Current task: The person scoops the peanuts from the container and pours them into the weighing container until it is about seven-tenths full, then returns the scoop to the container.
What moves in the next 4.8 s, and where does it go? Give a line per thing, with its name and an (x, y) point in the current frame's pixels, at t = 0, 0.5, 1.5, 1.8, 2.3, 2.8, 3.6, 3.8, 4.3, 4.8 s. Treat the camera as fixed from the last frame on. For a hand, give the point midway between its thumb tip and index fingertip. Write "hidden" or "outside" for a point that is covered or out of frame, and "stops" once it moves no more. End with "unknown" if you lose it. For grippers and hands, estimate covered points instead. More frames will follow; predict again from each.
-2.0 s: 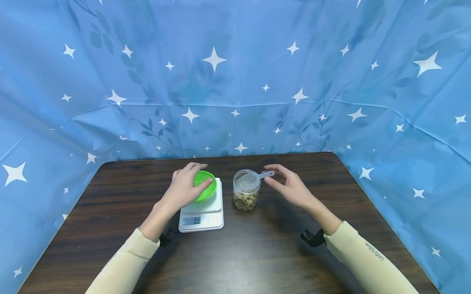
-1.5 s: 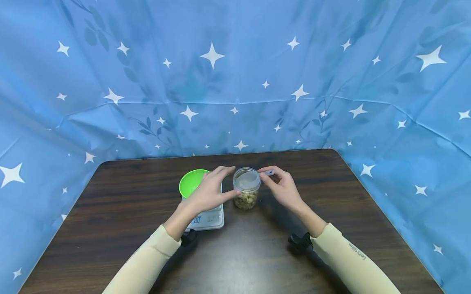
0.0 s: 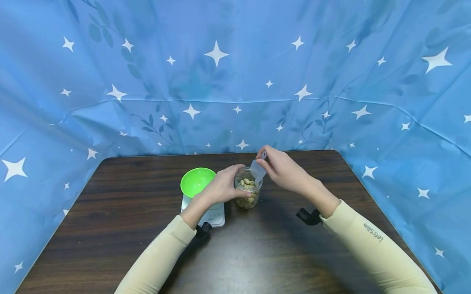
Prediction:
translucent plastic scoop: (258, 170) (251, 174) (246, 175) (248, 171) (248, 171) (250, 170) (252, 170) (254, 169) (256, 169) (258, 169)
right hand: (260, 162) (250, 172) (249, 166) (253, 162) (254, 162) (263, 161) (268, 161) (272, 161) (277, 162) (279, 164)

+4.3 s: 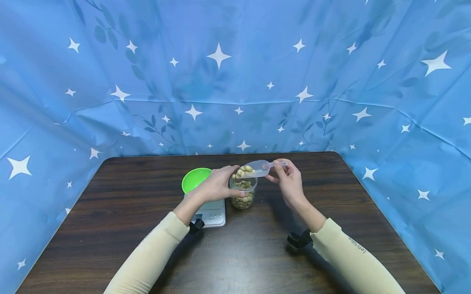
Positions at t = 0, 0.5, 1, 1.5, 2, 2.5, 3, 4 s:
translucent plastic scoop: (257, 169) (259, 170) (256, 168) (244, 162) (231, 163) (228, 166) (237, 163) (254, 161)
left hand: (246, 180) (246, 180) (232, 178) (207, 180) (199, 186) (202, 186) (200, 185) (231, 178)
right hand: (278, 163) (280, 165) (277, 162) (265, 155) (250, 155) (244, 155) (254, 151) (268, 149)

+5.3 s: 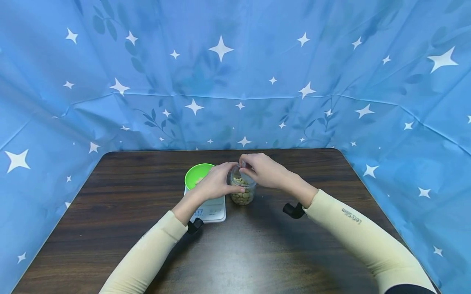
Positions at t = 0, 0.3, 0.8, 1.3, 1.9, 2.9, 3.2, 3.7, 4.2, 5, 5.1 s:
translucent plastic scoop: (244, 171) (245, 173) (244, 171) (243, 169) (248, 167) (253, 166) (253, 165) (251, 169) (253, 168) stops
right hand: (244, 170) (245, 165) (247, 161) (248, 159) (262, 154) (272, 158) (274, 157) (269, 161) (274, 162) (279, 163) (279, 164)

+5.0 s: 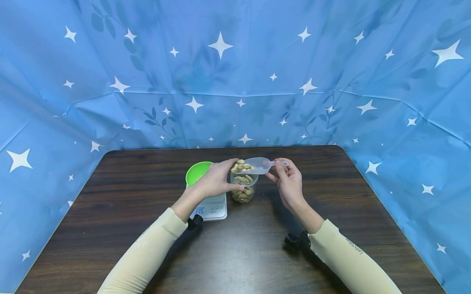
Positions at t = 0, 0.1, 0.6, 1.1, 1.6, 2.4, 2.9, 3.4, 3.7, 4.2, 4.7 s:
translucent plastic scoop: (256, 166) (257, 166) (257, 164) (251, 159) (240, 157) (229, 159) (247, 151) (251, 152) (251, 157) (251, 164) (247, 170)
left hand: (245, 173) (245, 173) (243, 172) (228, 169) (214, 172) (205, 177) (206, 174) (221, 167) (231, 168) (242, 172) (246, 174)
right hand: (280, 161) (280, 161) (281, 160) (275, 153) (262, 150) (247, 148) (268, 139) (271, 140) (267, 144) (259, 151) (248, 163)

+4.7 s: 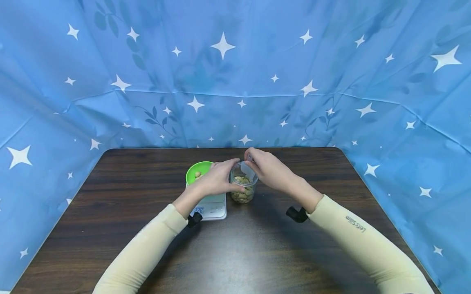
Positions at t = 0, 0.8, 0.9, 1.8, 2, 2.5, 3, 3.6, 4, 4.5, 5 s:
translucent plastic scoop: (248, 170) (246, 172) (245, 173) (243, 172) (242, 172) (239, 174) (239, 174) (244, 170) (246, 168) stops
right hand: (248, 163) (244, 169) (244, 171) (243, 163) (242, 164) (239, 171) (239, 172) (249, 159) (255, 156) (262, 157) (266, 158)

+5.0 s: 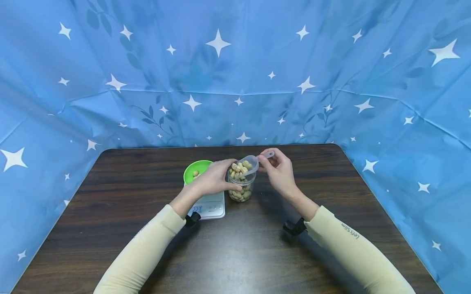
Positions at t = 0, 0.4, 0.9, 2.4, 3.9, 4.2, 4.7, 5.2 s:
translucent plastic scoop: (247, 166) (248, 166) (251, 163) (258, 163) (237, 159) (230, 160) (230, 157) (245, 152)
left hand: (245, 175) (245, 175) (245, 175) (245, 175) (202, 175) stops
right hand: (263, 156) (266, 157) (271, 156) (281, 158) (256, 150) (246, 150) (247, 148) (264, 142)

